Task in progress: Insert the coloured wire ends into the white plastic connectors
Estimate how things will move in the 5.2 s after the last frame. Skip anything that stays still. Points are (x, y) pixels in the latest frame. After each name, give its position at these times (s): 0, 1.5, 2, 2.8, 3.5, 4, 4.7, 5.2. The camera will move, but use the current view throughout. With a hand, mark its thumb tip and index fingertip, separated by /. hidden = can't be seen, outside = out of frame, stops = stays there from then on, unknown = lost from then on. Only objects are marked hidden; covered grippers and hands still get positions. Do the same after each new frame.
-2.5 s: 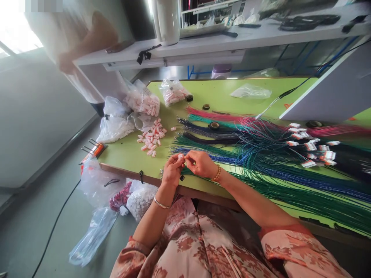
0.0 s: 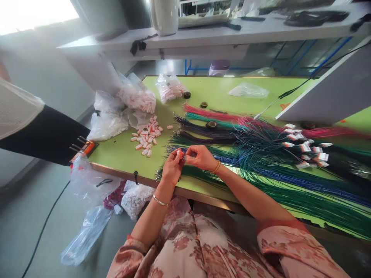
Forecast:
white plastic connector: (180, 154) (181, 152) (181, 153) (189, 150) (192, 150) (192, 148) (187, 147) (187, 149)
black wire: hidden (196, 137) (187, 131) (195, 150) (196, 150) (196, 149) hidden hidden
left hand: (182, 153)/(179, 151) (184, 151)/(182, 151) (184, 151)/(182, 151) (192, 149)/(189, 147) (195, 149)/(191, 148) (196, 148)/(191, 147) (191, 146)/(188, 146) (190, 147)/(187, 147)
right hand: (187, 158)/(188, 159) (197, 138)/(196, 139) (189, 134)/(189, 135) (197, 153)/(197, 153) (198, 152)/(197, 153) (197, 152)/(198, 156) (199, 131)/(198, 132) (193, 126)/(192, 128)

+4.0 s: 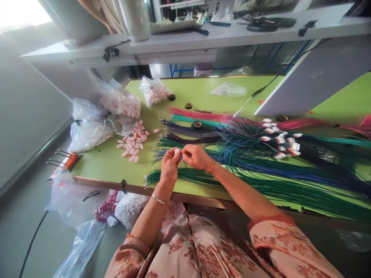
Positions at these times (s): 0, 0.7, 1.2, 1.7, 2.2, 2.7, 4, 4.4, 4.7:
dark blue wire: hidden hidden (178, 127) (175, 121) (175, 142) (180, 149) (179, 150) hidden hidden
right hand: (183, 155)/(184, 158) (185, 133)/(185, 134) (179, 129)/(179, 130) (176, 121)/(177, 122) (176, 143)/(177, 144) (181, 150)/(183, 153) (180, 153)/(180, 155) (184, 131)/(182, 133) (185, 130)/(186, 130)

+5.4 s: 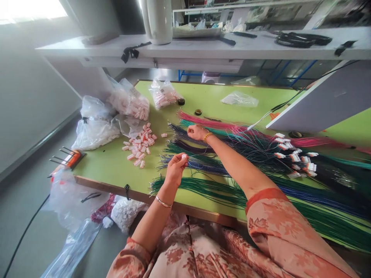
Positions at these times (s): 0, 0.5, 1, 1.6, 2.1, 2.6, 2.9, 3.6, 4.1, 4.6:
white plastic connector: (184, 156) (184, 156) (183, 157) (185, 156) (187, 156) (186, 158) (186, 157) (188, 148) stops
thin dark wire: (188, 131) (196, 122) (170, 127) (191, 153) (191, 155) (190, 156) (188, 157) hidden hidden hidden
left hand: (188, 157)/(185, 155) (187, 157)/(185, 156) (186, 157)/(184, 155) (188, 157)/(185, 154) (189, 157)/(186, 154) (190, 158)/(186, 155) (190, 158)/(185, 155) (191, 150)/(188, 146) stops
right hand: (190, 134)/(189, 134) (197, 124)/(198, 125) (171, 130)/(173, 131) (192, 156)/(192, 156) (192, 157)/(193, 158) (190, 158)/(191, 161) (189, 158)/(190, 161) (203, 127)/(201, 125) (201, 127)/(200, 127) (202, 120)/(201, 121)

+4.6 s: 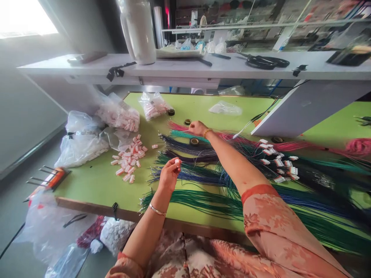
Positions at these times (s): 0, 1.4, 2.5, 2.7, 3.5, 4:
teal wire: (189, 128) (183, 159) stops
right hand: (191, 131)/(190, 132) (184, 161)/(185, 162) (184, 162)/(185, 163) stops

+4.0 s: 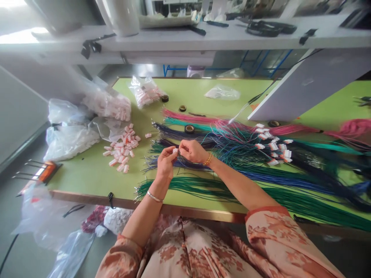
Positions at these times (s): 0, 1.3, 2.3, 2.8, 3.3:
pink wire: hidden (178, 111) (179, 143) (182, 149) (181, 150)
right hand: (180, 151)/(181, 153) (180, 111)/(179, 112) (179, 146)/(180, 147) (183, 152)/(184, 152) (182, 153)/(183, 154)

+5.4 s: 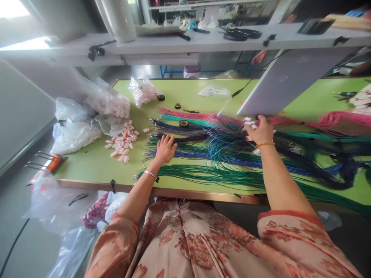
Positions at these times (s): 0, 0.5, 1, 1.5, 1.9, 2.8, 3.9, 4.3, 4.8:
white plastic connector: hidden hidden hidden (138, 164) (128, 159) (145, 160) (152, 166) stops
green wire: hidden hidden (166, 162) (156, 159) (138, 158) (153, 160) (161, 167) stops
blue wire: hidden hidden hidden hidden hidden hidden hidden (169, 152) (150, 148)
left hand: (176, 145)/(174, 136) (134, 147)/(138, 143) (129, 160)/(129, 154) (139, 165)/(138, 160) (130, 160)/(128, 155) (146, 161)/(146, 155) (155, 165)/(154, 163) stops
right hand: (249, 122)/(257, 115) (171, 165)/(171, 166) (168, 163)/(167, 165) (159, 162)/(159, 163) (140, 160)/(141, 161) (153, 163)/(156, 165) (173, 153)/(173, 154) (171, 155)/(169, 156) (152, 151)/(153, 153)

